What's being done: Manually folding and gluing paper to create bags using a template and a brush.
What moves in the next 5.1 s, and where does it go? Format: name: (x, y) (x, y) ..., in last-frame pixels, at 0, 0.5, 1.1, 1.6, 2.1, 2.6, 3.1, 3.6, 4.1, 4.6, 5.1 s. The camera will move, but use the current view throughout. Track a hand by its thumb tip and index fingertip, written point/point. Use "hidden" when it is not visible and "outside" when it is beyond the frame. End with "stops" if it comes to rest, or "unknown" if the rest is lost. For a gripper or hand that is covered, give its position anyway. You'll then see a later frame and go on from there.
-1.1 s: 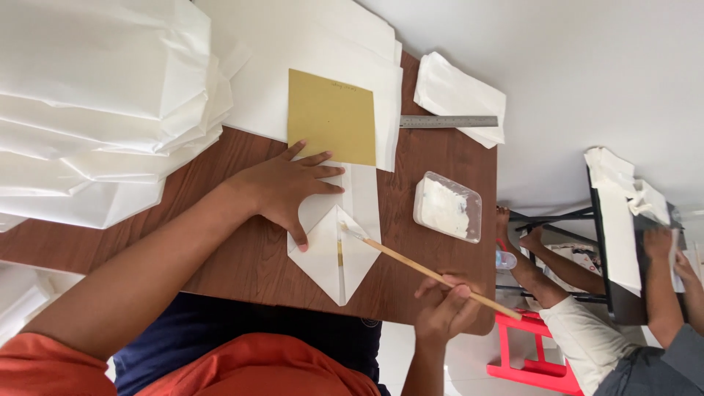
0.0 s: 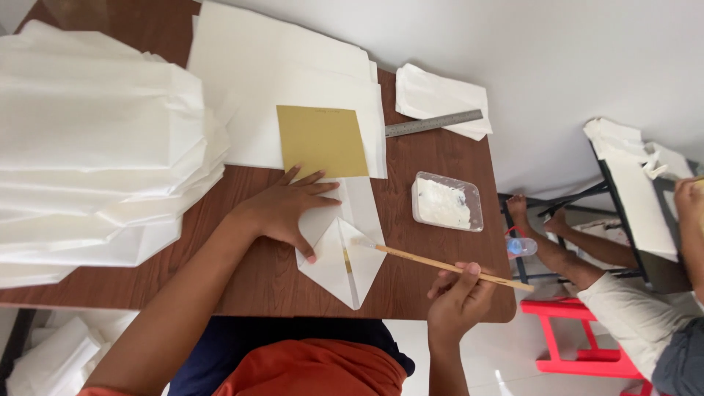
wooden-handled glue brush: (443, 265) (464, 262) (479, 219) (468, 216) stops
white paper bag with yellow template: (341, 223) (347, 216) (349, 211) (342, 217) (339, 207) (333, 201) stops
left hand: (311, 265)/(339, 204) (319, 265)/(344, 206) (338, 260)/(330, 250) (329, 260)/(326, 251) (326, 242)/(323, 245) (322, 240)/(321, 243) (324, 237)/(324, 240) (320, 238)/(325, 240) (319, 240)/(324, 239) (334, 249)/(327, 243) (352, 254)/(323, 244)
right hand: (479, 268)/(461, 269) (498, 264)/(480, 264) (511, 224)/(502, 233) (507, 233)/(497, 257) (371, 236)/(372, 229) (363, 237)/(364, 237) (365, 236)/(363, 231) (358, 243)/(359, 235) (354, 247)/(355, 250) (362, 256)/(363, 256) (354, 255)/(363, 234)

